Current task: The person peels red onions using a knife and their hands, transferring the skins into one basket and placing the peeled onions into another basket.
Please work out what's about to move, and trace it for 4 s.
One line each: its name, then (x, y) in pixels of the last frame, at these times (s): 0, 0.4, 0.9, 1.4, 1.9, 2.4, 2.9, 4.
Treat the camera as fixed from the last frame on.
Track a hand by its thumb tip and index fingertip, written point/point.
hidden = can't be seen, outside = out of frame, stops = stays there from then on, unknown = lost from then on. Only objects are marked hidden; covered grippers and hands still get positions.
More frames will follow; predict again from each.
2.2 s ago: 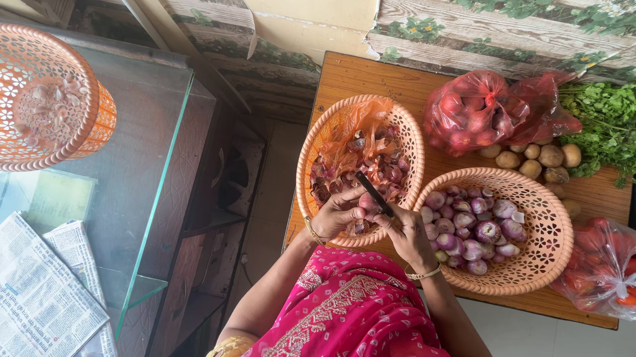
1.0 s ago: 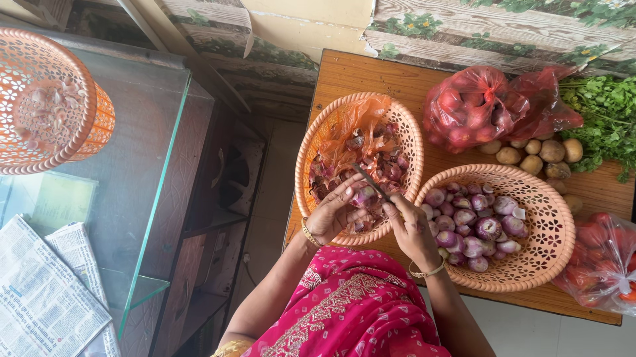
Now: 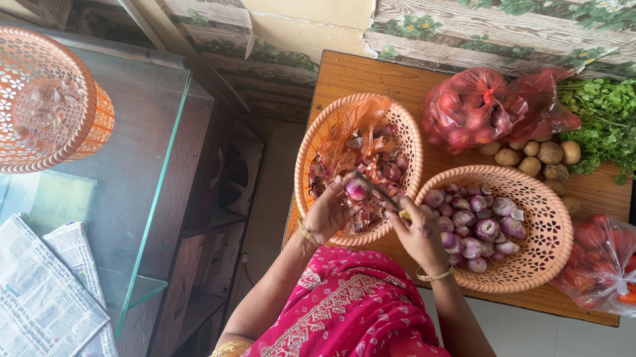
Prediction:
black-bladed kitchen knife: (383, 195) (375, 202) (388, 218) (391, 187) (387, 196) (378, 215) (387, 188) (379, 221)
round red onion: (357, 189) (365, 209) (369, 202) (360, 190) (374, 211) (372, 213) (373, 207) (374, 231)
left hand: (337, 178)/(355, 174) (357, 196)/(374, 184) (356, 194)/(368, 188) (344, 181)/(359, 187) (362, 227)/(378, 192) (365, 229)/(376, 196) (374, 226)/(376, 183) (366, 235)/(382, 209)
right hand: (387, 211)/(394, 211) (377, 218)/(378, 216) (374, 220)/(394, 235) (379, 215)/(395, 213) (371, 230)/(379, 199) (375, 224)/(379, 228) (399, 209)/(394, 233) (372, 251)/(380, 224)

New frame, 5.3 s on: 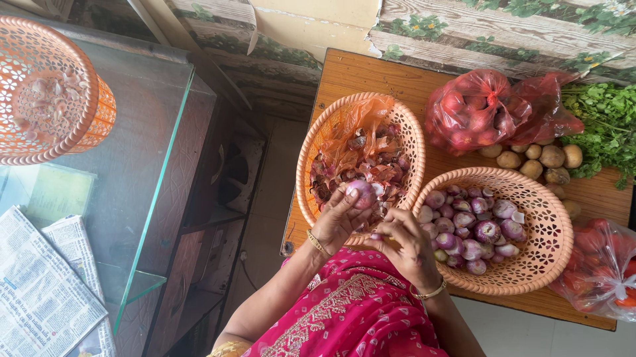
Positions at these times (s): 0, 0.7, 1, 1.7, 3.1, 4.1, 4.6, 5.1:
black-bladed kitchen knife: (372, 233) (385, 210) (385, 217) (384, 190) (461, 190) (461, 211) (451, 198) (407, 181)
round red onion: (361, 194) (372, 205) (369, 206) (371, 201) (412, 224) hidden hidden hidden
left hand: (354, 194)/(357, 182) (364, 204)/(368, 188) (357, 196)/(360, 184) (362, 203)/(369, 185) (403, 229)/(408, 208) (383, 178)/(384, 170) (375, 178)/(376, 169) (386, 208)/(396, 176)
right hand: (366, 242)/(375, 228) (377, 225)/(386, 212) (382, 230)/(388, 215) (372, 219)/(387, 192) (437, 219)/(444, 208) (450, 234)/(462, 229) (443, 220)/(446, 218) (410, 207)/(407, 211)

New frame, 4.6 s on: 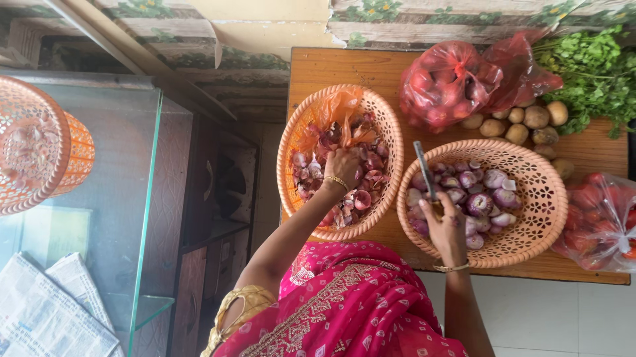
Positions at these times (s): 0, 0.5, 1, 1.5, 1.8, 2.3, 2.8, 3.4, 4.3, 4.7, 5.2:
black-bladed kitchen knife: (427, 178) (380, 169) (363, 187) (362, 188) (353, 183) (357, 176) (361, 169) (364, 157) (359, 164) (359, 181) (355, 201)
small red onion: hidden (362, 183) (357, 199) (360, 198) (355, 205) (337, 199) (342, 194) (337, 192) (341, 191) (344, 205) (351, 210)
left hand: (353, 171)/(353, 161) (359, 199)/(365, 166) (353, 212)/(361, 185) (366, 211)/(365, 184) (348, 192)/(362, 181) (327, 178)/(345, 180) (334, 206)/(336, 179) (332, 198)/(337, 177) (331, 204)/(337, 176) (340, 218)/(348, 186) (345, 220)/(353, 198)
right hand: (422, 201)/(426, 197) (386, 194)/(384, 198) (360, 209)/(363, 190) (374, 204)/(370, 209) (370, 198)/(370, 216) (342, 243)/(360, 232) (351, 202)/(356, 191) (355, 189)/(354, 182) (348, 206)/(349, 188) (353, 217)/(356, 191) (352, 220)/(354, 203)

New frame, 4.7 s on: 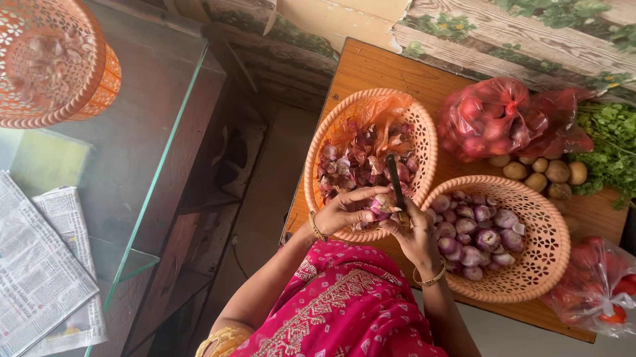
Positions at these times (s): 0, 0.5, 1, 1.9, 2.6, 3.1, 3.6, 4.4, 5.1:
black-bladed kitchen knife: (396, 186) (390, 205) (404, 203) (414, 195) (403, 188) (394, 183) (387, 204) (395, 195) (424, 193)
small red onion: (382, 206) (384, 213) (396, 204) (380, 198) (355, 174) (382, 203) (383, 216) (385, 209) (383, 206)
left hand: (374, 218)/(389, 189) (375, 221)/(388, 202) (386, 215)/(394, 179) (373, 197)/(380, 178) (340, 172)/(352, 167) (372, 203)/(386, 186) (375, 209)/(388, 199) (375, 216)/(388, 199) (383, 214)/(387, 194)
right hand: (382, 220)/(389, 195) (384, 223)/(386, 207) (412, 210)/(402, 231) (419, 211)/(405, 217) (404, 203)/(406, 207) (392, 207)/(390, 203) (397, 217)/(392, 219) (402, 218)/(389, 230) (412, 214)/(412, 200)

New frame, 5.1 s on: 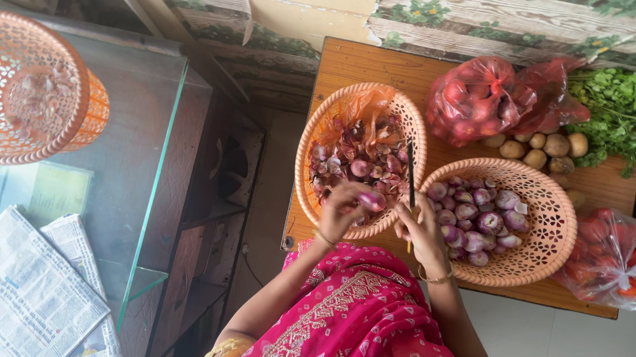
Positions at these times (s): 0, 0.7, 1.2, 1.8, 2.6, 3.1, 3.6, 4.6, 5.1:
black-bladed kitchen knife: (411, 184) (510, 211) (489, 196) (421, 177) (384, 196) (385, 184) (389, 189) (381, 187) (397, 187)
pinkish red onion: (360, 168) (360, 168) (368, 171) (381, 177) (380, 205) (381, 202) (363, 182) (388, 205) (382, 199)
left hand: (373, 209)/(374, 189) (366, 127)/(368, 100) (395, 179)/(385, 168) (368, 181)/(377, 163) (379, 219)/(381, 192) (376, 201)/(386, 184) (355, 185)/(363, 175) (391, 218)/(383, 196) (382, 214)/(377, 181)
right hand: (401, 206)/(401, 193) (485, 233)/(491, 229) (469, 219)/(471, 215) (422, 206)/(416, 202) (393, 210)/(389, 219) (400, 202)/(393, 223) (395, 201)/(394, 205) (401, 209)/(383, 215) (407, 205)/(403, 211)

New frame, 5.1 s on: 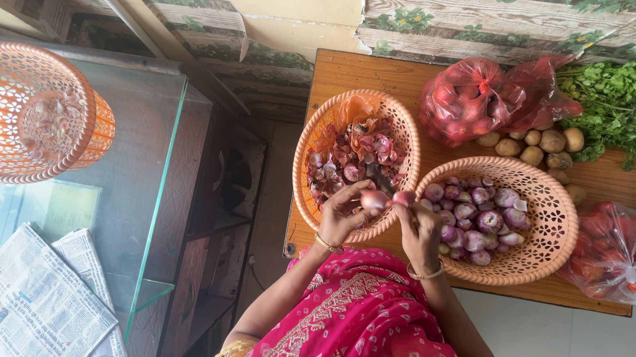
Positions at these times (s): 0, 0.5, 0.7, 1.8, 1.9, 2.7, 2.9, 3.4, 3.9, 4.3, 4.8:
black-bladed kitchen knife: (388, 188) (385, 200) (382, 210) (378, 201) (376, 206) (374, 207) (374, 203) (374, 195) (375, 205) (379, 235) (395, 195)
pinkish red onion: (374, 200) (369, 210) (371, 220) (369, 215) (368, 215) (367, 218) (370, 205) (363, 209) (370, 207) (369, 209) (367, 201)
left hand: (374, 215)/(367, 183) (362, 210)/(372, 194) (366, 219)/(380, 207) (362, 208)/(379, 200) (360, 207)/(375, 197) (365, 213)/(376, 199) (360, 200)/(369, 190) (355, 199)/(369, 192) (362, 200)/(376, 193) (359, 200)/(374, 202) (354, 196)/(365, 191)
right hand: (398, 206)/(396, 211) (381, 223)/(385, 208) (384, 228)/(380, 214) (383, 218)/(379, 220) (383, 217)/(383, 230) (381, 222)/(378, 215) (364, 235)/(378, 240) (381, 216)/(381, 202) (381, 214)/(395, 228) (368, 238)/(392, 245) (385, 214)/(389, 203)

